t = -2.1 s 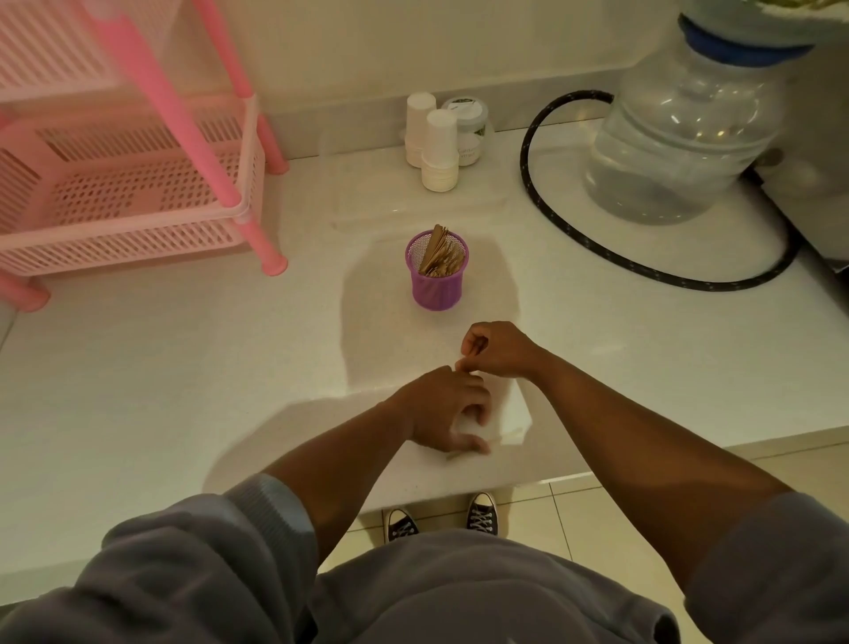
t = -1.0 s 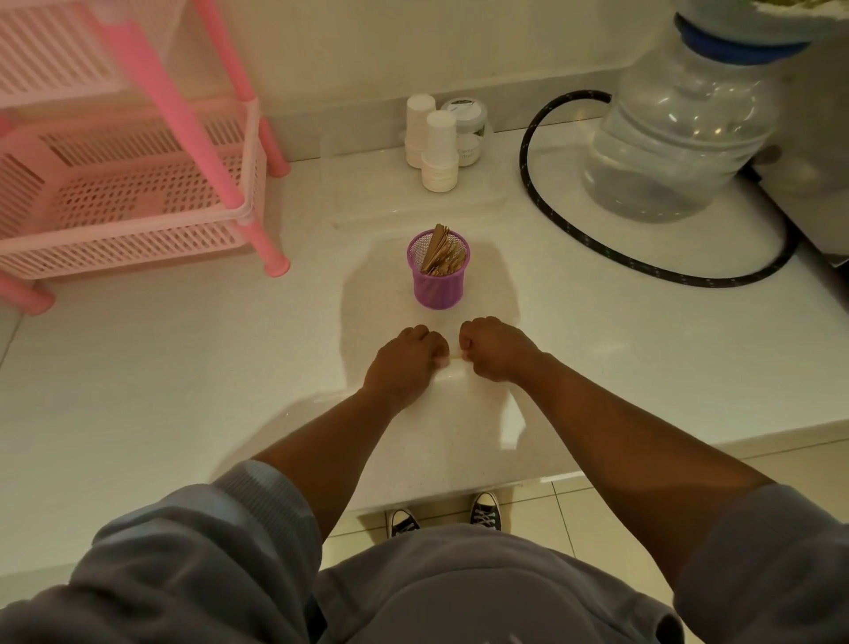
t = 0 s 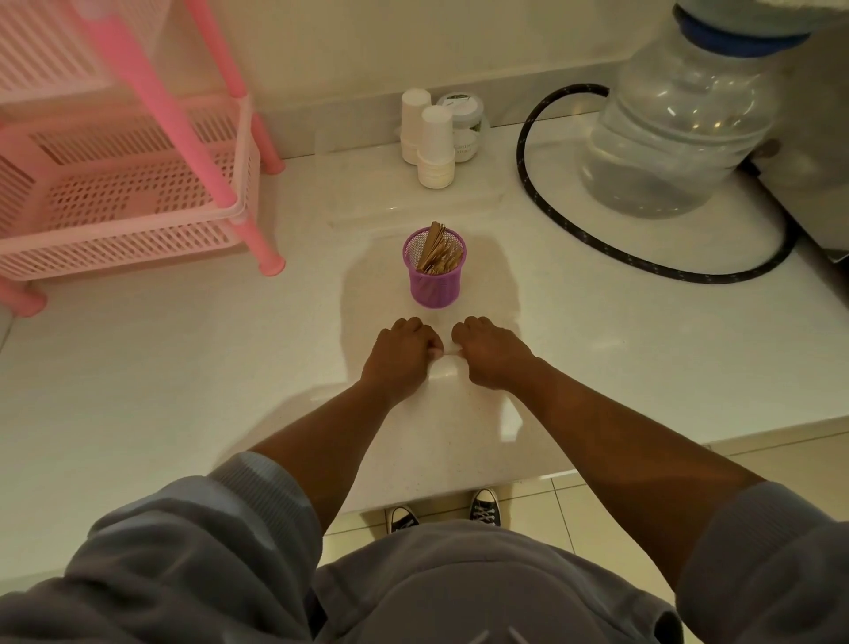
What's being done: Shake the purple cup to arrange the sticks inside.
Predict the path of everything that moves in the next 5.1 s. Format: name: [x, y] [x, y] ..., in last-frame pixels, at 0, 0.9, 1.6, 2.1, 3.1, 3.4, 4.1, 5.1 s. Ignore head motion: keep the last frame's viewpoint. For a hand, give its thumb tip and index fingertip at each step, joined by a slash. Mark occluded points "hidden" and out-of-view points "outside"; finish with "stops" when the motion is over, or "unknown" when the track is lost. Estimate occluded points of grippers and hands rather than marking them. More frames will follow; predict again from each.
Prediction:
purple mesh cup: [434, 270] [434, 270] [434, 270] [434, 270] [409, 224] [416, 223] [410, 206] [413, 230]
single wooden stick: [450, 352] [422, 290] [430, 241] hidden hidden hidden hidden hidden
bunch of wooden sticks: [436, 252] [436, 252] [436, 252] [436, 252] [416, 214] [420, 218] [415, 212] [421, 236]
left hand: [436, 344]/[438, 342] [411, 294]/[412, 303] [436, 287]/[397, 257] [430, 303]/[402, 258] [403, 298]/[385, 273] [403, 299]/[384, 274] [403, 293]/[380, 269] [406, 295]/[380, 268]
right hand: [469, 358]/[459, 336] [428, 276]/[434, 269] [428, 209]/[432, 207] [424, 257]/[462, 214] [384, 239]/[431, 198] [389, 229]/[435, 196] [378, 228]/[429, 189] [383, 253]/[434, 213]

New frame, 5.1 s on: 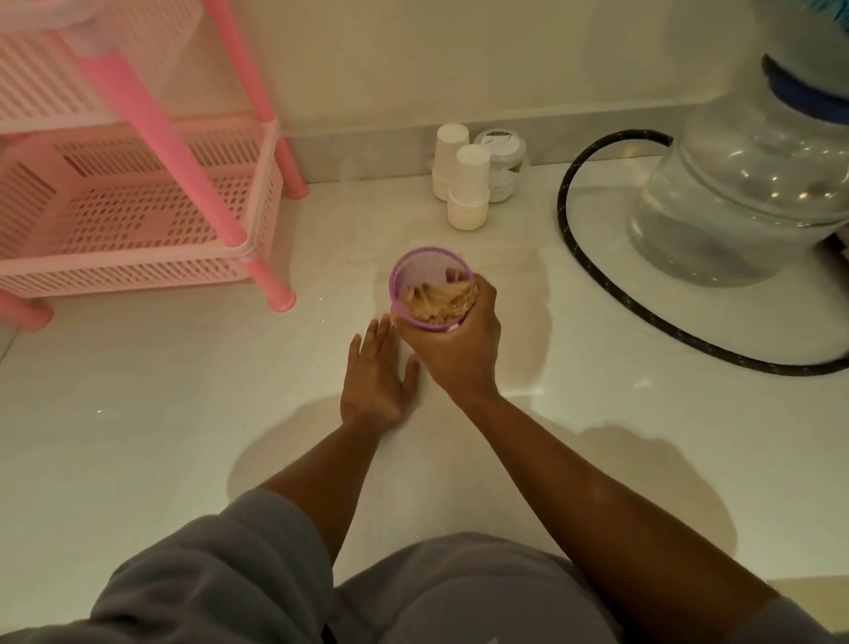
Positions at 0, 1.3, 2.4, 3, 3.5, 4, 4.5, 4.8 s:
purple mesh cup: [432, 291] [404, 298] [411, 274] [409, 280] [427, 280] [414, 283] stops
bunch of wooden sticks: [440, 301] [417, 277] [410, 286] [420, 284] [428, 265] [420, 295] stops
right hand: [396, 317]/[459, 274] [386, 312]/[425, 259] [378, 310]/[432, 256] [388, 307]/[442, 253] [398, 301]/[451, 253] [380, 311]/[439, 262] [381, 307]/[444, 258] [383, 309]/[447, 260]

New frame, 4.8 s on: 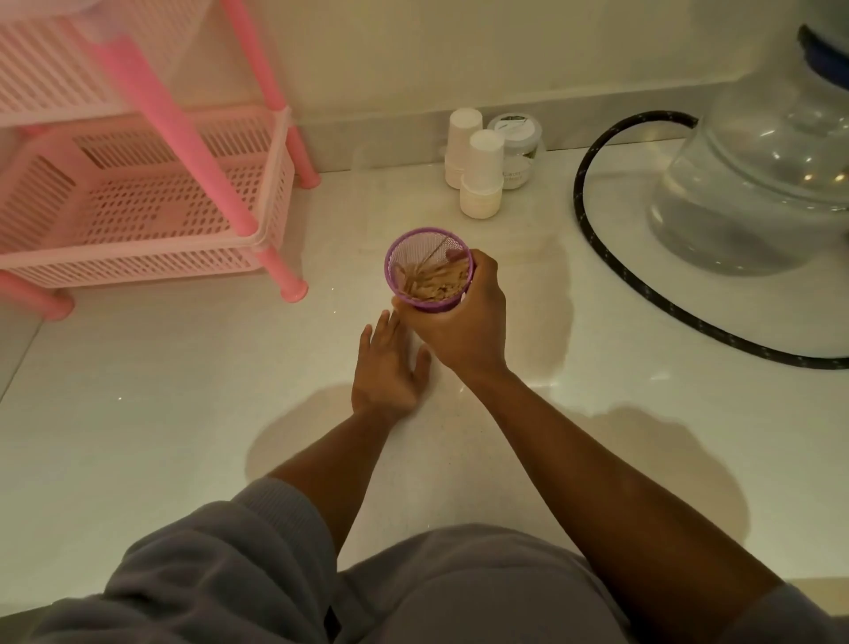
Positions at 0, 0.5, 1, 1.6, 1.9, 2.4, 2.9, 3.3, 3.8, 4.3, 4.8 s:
purple mesh cup: [428, 272] [425, 264] [433, 274] [438, 247] [442, 279] [446, 282] [450, 282] [452, 277] [451, 302] [446, 325] [448, 316]
bunch of wooden sticks: [434, 279] [437, 273] [443, 274] [439, 259] [444, 287] [449, 296] [454, 293] [454, 291] [457, 306] stops
left hand: [430, 339]/[407, 305] [428, 338]/[407, 306] [432, 339]/[407, 305] [430, 341]/[407, 309] [430, 341]/[406, 308] [430, 343]/[407, 310] [431, 341]/[407, 310] [431, 341]/[407, 311] [433, 345]/[409, 313] [453, 374]/[431, 305] [476, 360]/[438, 299]
right hand: [393, 298]/[459, 249] [394, 292]/[457, 244] [400, 299]/[462, 250] [403, 274]/[470, 227] [413, 302]/[468, 255] [418, 309]/[471, 263] [423, 309]/[475, 263] [425, 302]/[479, 257] [425, 324]/[471, 273] [451, 351]/[454, 291] [448, 356]/[452, 290]

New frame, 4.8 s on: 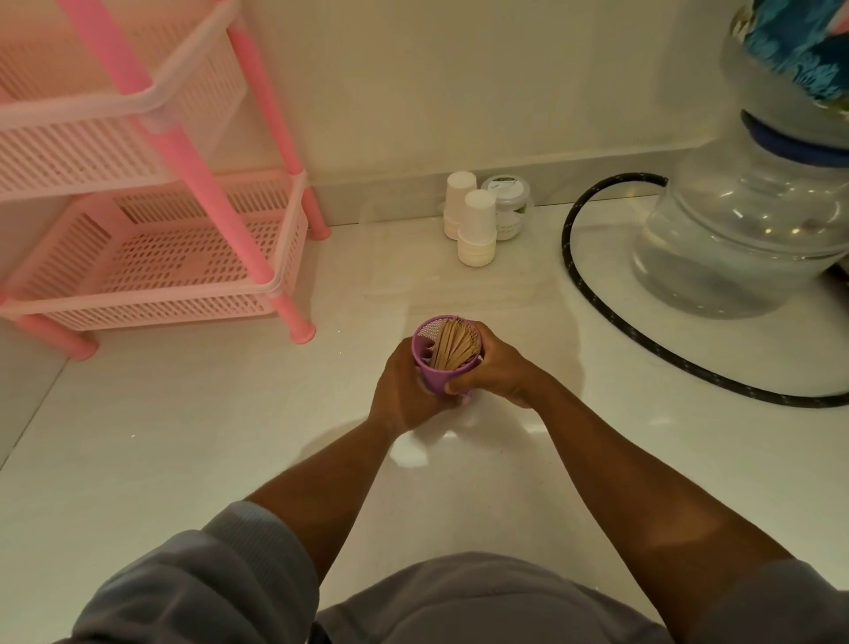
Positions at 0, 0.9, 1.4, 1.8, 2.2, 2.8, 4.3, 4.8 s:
bunch of wooden sticks: [454, 344] [452, 335] [443, 337] [439, 338] stops
left hand: [472, 398]/[436, 340] [475, 384]/[441, 326] stops
right hand: [445, 394]/[449, 332] [447, 377]/[456, 320] [465, 341]/[461, 318] [458, 320]/[463, 304] [456, 315]/[448, 303] [433, 322]/[438, 324] [461, 324]/[447, 303] [448, 322]/[434, 289]

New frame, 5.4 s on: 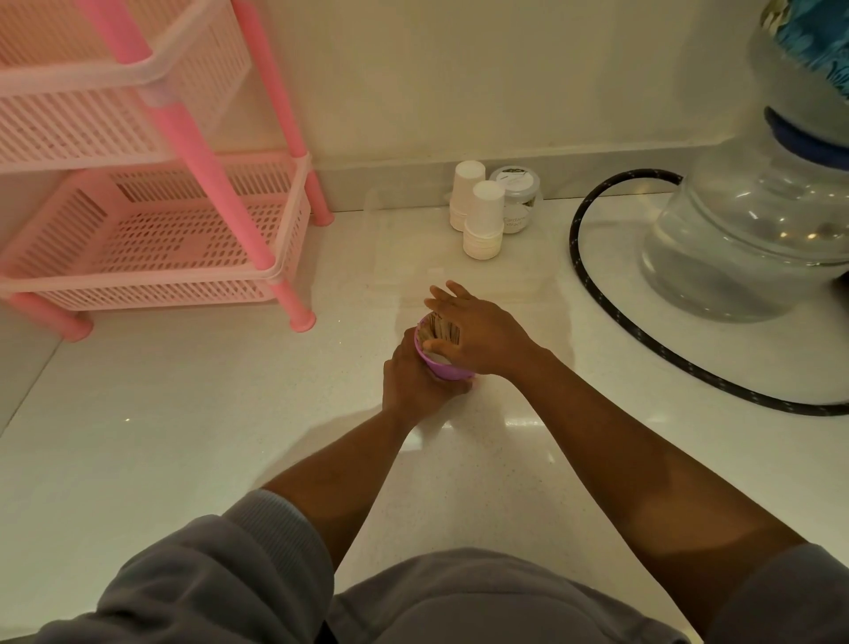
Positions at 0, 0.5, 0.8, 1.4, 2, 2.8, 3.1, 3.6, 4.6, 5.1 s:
right hand: [426, 335]/[426, 297] [427, 341]/[409, 328] [432, 330]/[427, 312] [439, 324]/[441, 308] [452, 317]/[451, 305] [453, 326]/[448, 309] [427, 350]/[428, 322] [431, 331]/[435, 313] [454, 323]/[452, 304] [470, 310]/[463, 293]

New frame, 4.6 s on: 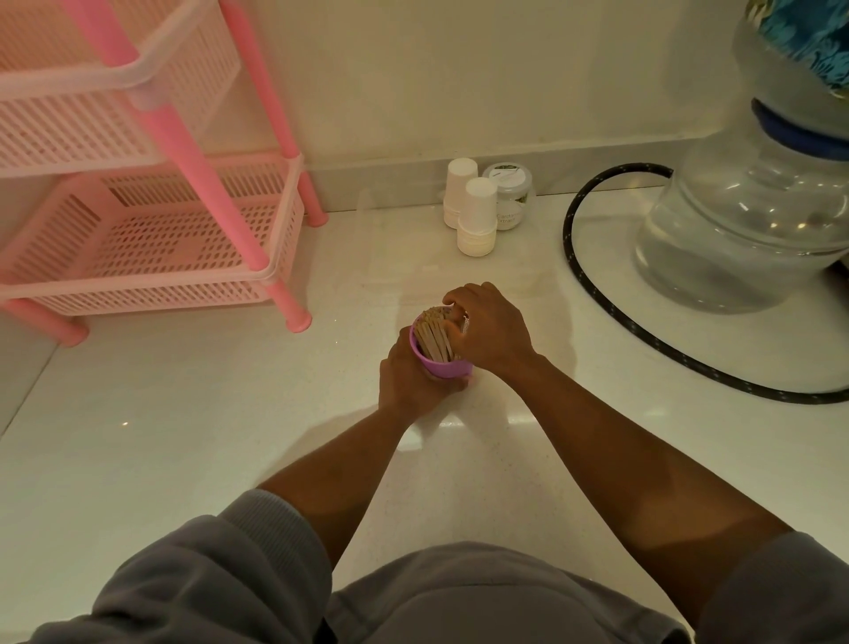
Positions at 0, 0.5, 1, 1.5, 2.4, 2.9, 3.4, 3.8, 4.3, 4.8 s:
right hand: [448, 320]/[446, 301] [464, 307]/[457, 289] [467, 316]/[454, 298] [455, 324]/[455, 285] [441, 330]/[446, 291] [438, 327]/[446, 291] [428, 330]/[427, 300] [427, 333]/[421, 307] [430, 335]/[422, 300] [426, 384]/[431, 298]

